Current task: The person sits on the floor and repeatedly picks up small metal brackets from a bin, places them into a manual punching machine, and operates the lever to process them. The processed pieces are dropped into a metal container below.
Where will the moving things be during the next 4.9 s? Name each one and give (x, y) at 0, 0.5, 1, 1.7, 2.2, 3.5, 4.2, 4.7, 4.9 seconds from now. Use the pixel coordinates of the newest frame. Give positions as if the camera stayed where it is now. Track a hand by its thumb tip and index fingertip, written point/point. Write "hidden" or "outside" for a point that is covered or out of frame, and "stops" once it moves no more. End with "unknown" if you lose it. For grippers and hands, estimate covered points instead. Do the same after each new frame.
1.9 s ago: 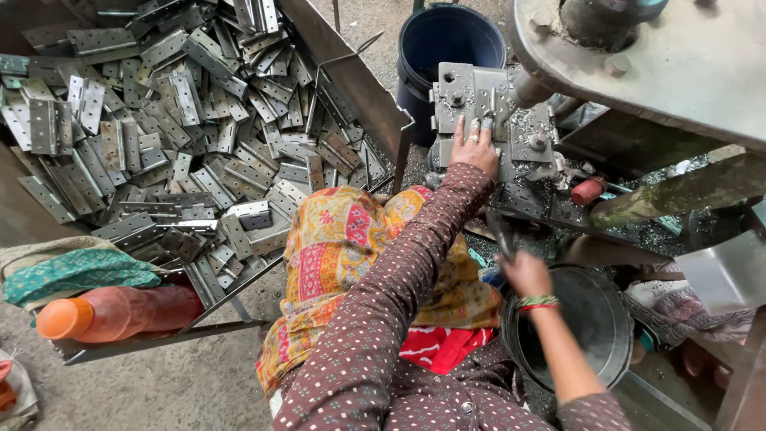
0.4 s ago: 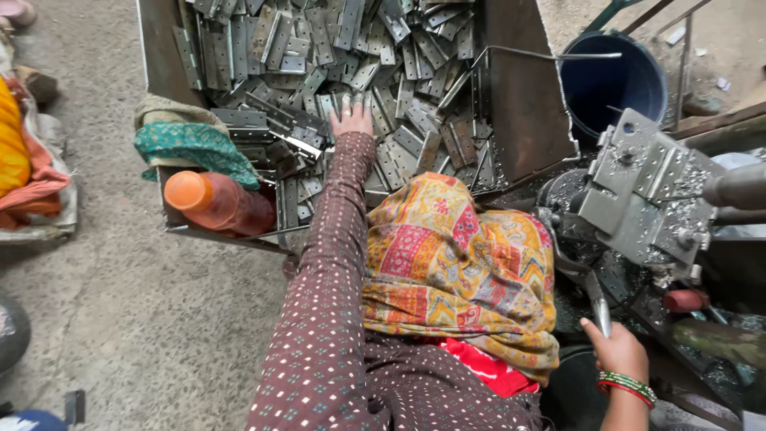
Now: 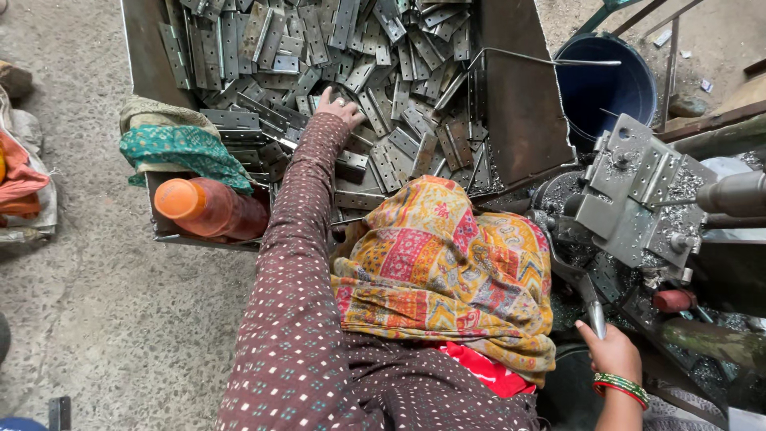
bent metal lever handle: (590, 297) (573, 291) (572, 287) (559, 292) (560, 297) (576, 284) (575, 282) (578, 286) (571, 289)
steel hinge: (656, 177) (656, 177) (656, 177) (678, 166) (681, 154) hidden hidden hidden hidden
brownish steel hinges: (345, 105) (392, 132) (598, 218) (615, 206) (621, 190) (626, 171) (582, 188) (611, 221) (612, 205)
left hand: (348, 126)/(365, 115) (378, 144)/(392, 121) (597, 262)/(577, 234) (600, 232)/(592, 223) (603, 217)/(594, 210) (607, 214)/(591, 206) (603, 222)/(612, 208) (617, 254)/(604, 217) (610, 235)/(597, 209)
right hand: (578, 323)/(591, 346) (563, 317)/(575, 340) (560, 301)/(575, 314) (547, 308)/(558, 323) (545, 306)/(556, 320) (564, 302)/(577, 315) (564, 300)/(576, 314) (565, 302)/(577, 316) (558, 304)/(569, 318)

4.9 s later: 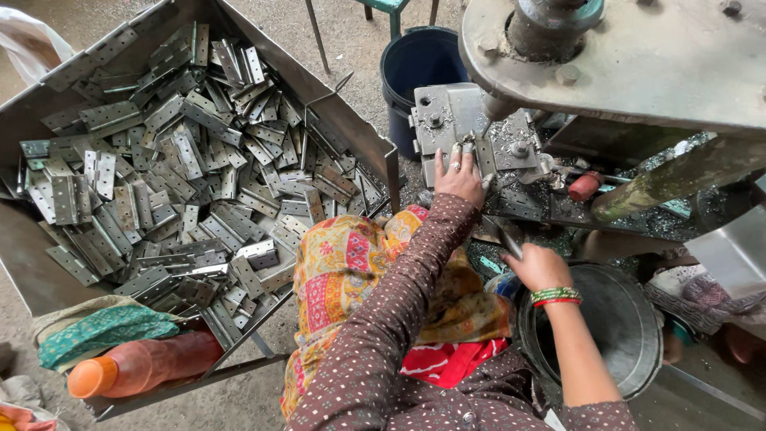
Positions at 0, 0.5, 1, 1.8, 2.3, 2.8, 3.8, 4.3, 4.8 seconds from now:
bent metal lever handle: (505, 238) (503, 235) (501, 234) (491, 249) (488, 231) (485, 230) (491, 228) (499, 231) (505, 237)
brownish steel hinges: (476, 156) (473, 146) (467, 129) (468, 117) stops
steel hinges with holes: hidden hidden hidden hidden hidden (313, 195) (309, 197) (429, 151) (445, 160)
left hand: (489, 179)/(470, 165) (478, 167)/(468, 157) (468, 160)/(465, 155) (478, 165)/(483, 167) (335, 185)/(323, 185) (315, 197)/(310, 191) (311, 200)/(302, 192) (427, 167)/(436, 147) (434, 182)/(443, 151)
right hand: (501, 258)/(523, 263) (503, 259)/(524, 262) (502, 253)/(525, 257) (497, 264)/(517, 268) (521, 253)/(550, 263) (523, 254)/(549, 266) (515, 251)/(539, 254) (503, 254)/(524, 255) (500, 255)/(519, 256)

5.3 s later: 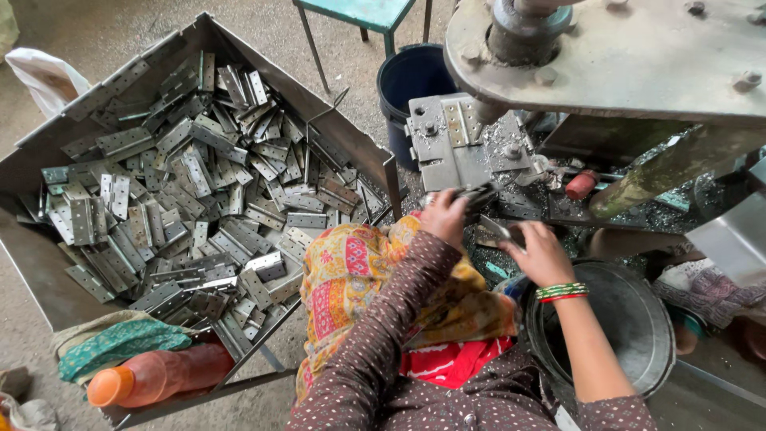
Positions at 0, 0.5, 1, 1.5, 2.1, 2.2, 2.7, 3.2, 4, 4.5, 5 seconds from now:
bent metal lever handle: (500, 230) (526, 255) (526, 255) (526, 255) (503, 230) (500, 229) (502, 231) (501, 234) (496, 249) (499, 251) (513, 235)
steel hinges with holes: (472, 198) (523, 236) (513, 237) (494, 209) (469, 165) (468, 160) (469, 154) (468, 150) (462, 132) (460, 120) hidden
left hand: (457, 212)/(465, 195) (503, 268)/(514, 243) (507, 283)/(503, 243) (496, 229)/(502, 215) (478, 198)/(467, 185) (468, 185)/(464, 170) (470, 192)/(462, 177) (469, 182)/(465, 175) (470, 171)/(464, 163) (472, 159)/(463, 158) (457, 209)/(455, 203)
right hand: (504, 242)/(517, 226) (534, 229)/(527, 226) (532, 233)/(526, 233) (533, 222)/(520, 228) (508, 240)/(518, 233) (508, 241)/(519, 235) (508, 245)/(521, 238) (508, 258)/(526, 255) (501, 267)/(522, 272) (501, 266)/(521, 271) (484, 257)/(500, 257)

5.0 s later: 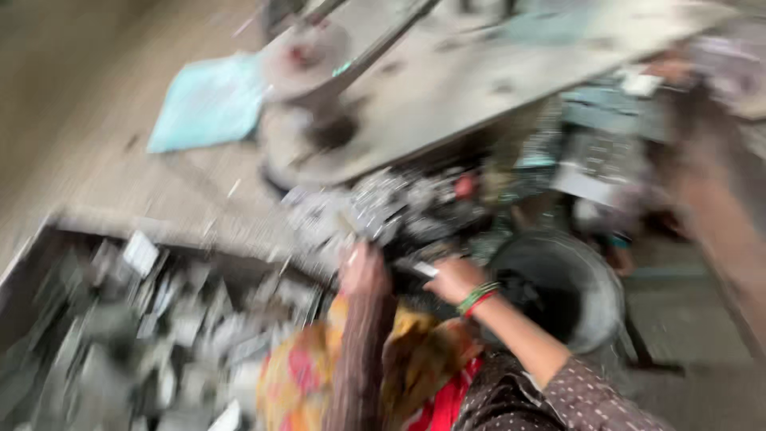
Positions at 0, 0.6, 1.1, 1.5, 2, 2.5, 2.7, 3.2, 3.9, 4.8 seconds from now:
steel hinges with holes: hidden hidden hidden hidden (352, 231) (365, 217) (364, 216) (357, 205) (351, 197) (342, 188)
left hand: (381, 260)/(376, 255) (372, 246)/(362, 227) (358, 254)/(358, 228) (344, 247)/(335, 226) (363, 242)/(331, 232) (380, 231)/(365, 225) (376, 237)/(364, 226) (369, 224)/(362, 220) (367, 227)/(363, 225) (364, 218)/(362, 216)
right hand: (428, 287)/(441, 279) (410, 292)/(424, 291) (411, 290)/(423, 289) (428, 287)/(439, 279) (434, 283)/(450, 273) (437, 280)/(449, 269) (443, 289)/(460, 283) (448, 282)/(457, 276) (447, 291)/(465, 282) (445, 282)/(457, 273)

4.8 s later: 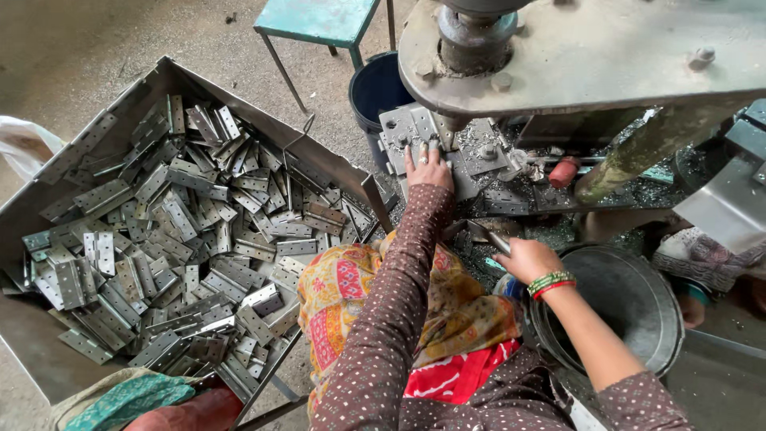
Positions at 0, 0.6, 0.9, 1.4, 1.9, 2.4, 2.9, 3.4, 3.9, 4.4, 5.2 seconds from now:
bent metal lever handle: (491, 237) (506, 225) (504, 222) (510, 223) (503, 234) (494, 236) (490, 229) (492, 247) (493, 245) (494, 243) (491, 249)
steel hinges with holes: (436, 132) (432, 128) (432, 128) (432, 128) (432, 128) (432, 128) (432, 128) (429, 123) (429, 123) (427, 118) hidden
grey steel hinges: hidden hidden hidden (215, 293) (207, 295) (384, 186) (450, 176) (447, 162) (447, 162) (444, 151) (437, 137)
left hand: (444, 170)/(441, 167) (342, 235)/(325, 218) (278, 293)/(265, 264) (233, 290)/(213, 285) (222, 299)/(204, 295) (372, 199)/(370, 184) (462, 205)/(449, 190) (454, 184)/(446, 175) (456, 184)/(446, 175) (456, 179)/(448, 175) (448, 176)/(440, 170)
right hand: (496, 261)/(512, 257) (513, 249)/(541, 246) (518, 248)/(546, 251) (522, 247)/(545, 247) (512, 256)/(531, 253) (500, 258)/(519, 255) (491, 249)/(510, 244) (496, 263)/(514, 263) (494, 263)/(513, 262) (495, 262)/(514, 261) (492, 269)/(511, 270)

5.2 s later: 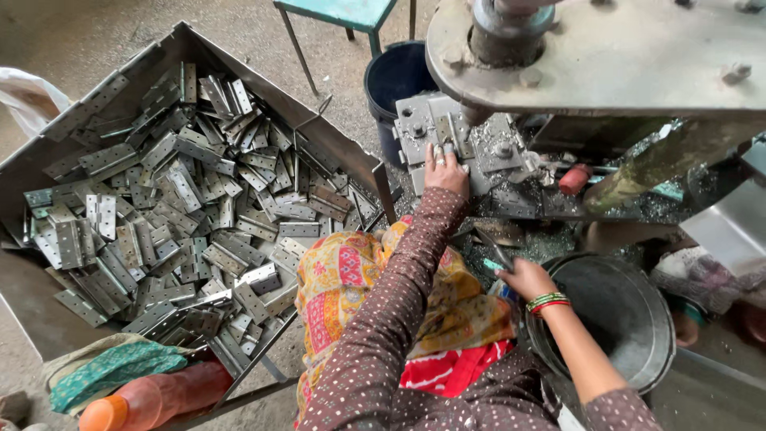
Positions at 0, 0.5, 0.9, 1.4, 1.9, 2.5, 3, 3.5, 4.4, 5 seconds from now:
bent metal lever handle: (494, 249) (494, 251) (497, 236) (496, 235) (498, 236) (496, 251) (497, 252) (498, 253) (511, 221) (515, 220)
grey steel hinges: (452, 132) (447, 117) (465, 178) (447, 150) (459, 172) (461, 161) (458, 147) (452, 131) (460, 113) (460, 113)
left hand: (459, 172)/(452, 165) (456, 159)/(451, 159) (462, 205)/(460, 189) (470, 165)/(468, 156) (476, 202)/(452, 188) (463, 186)/(457, 171) (461, 174)/(458, 171) (457, 175)/(454, 169) (317, 221)/(309, 210) (244, 281)/(233, 278)
right hand: (493, 269)/(513, 272) (492, 271)/(510, 273) (496, 255)/(518, 255) (497, 257)/(517, 256) (497, 256)/(518, 257) (495, 268)/(511, 269) (494, 269)/(511, 270) (492, 272)/(509, 275) (519, 248)/(546, 252) (522, 244)/(547, 251)

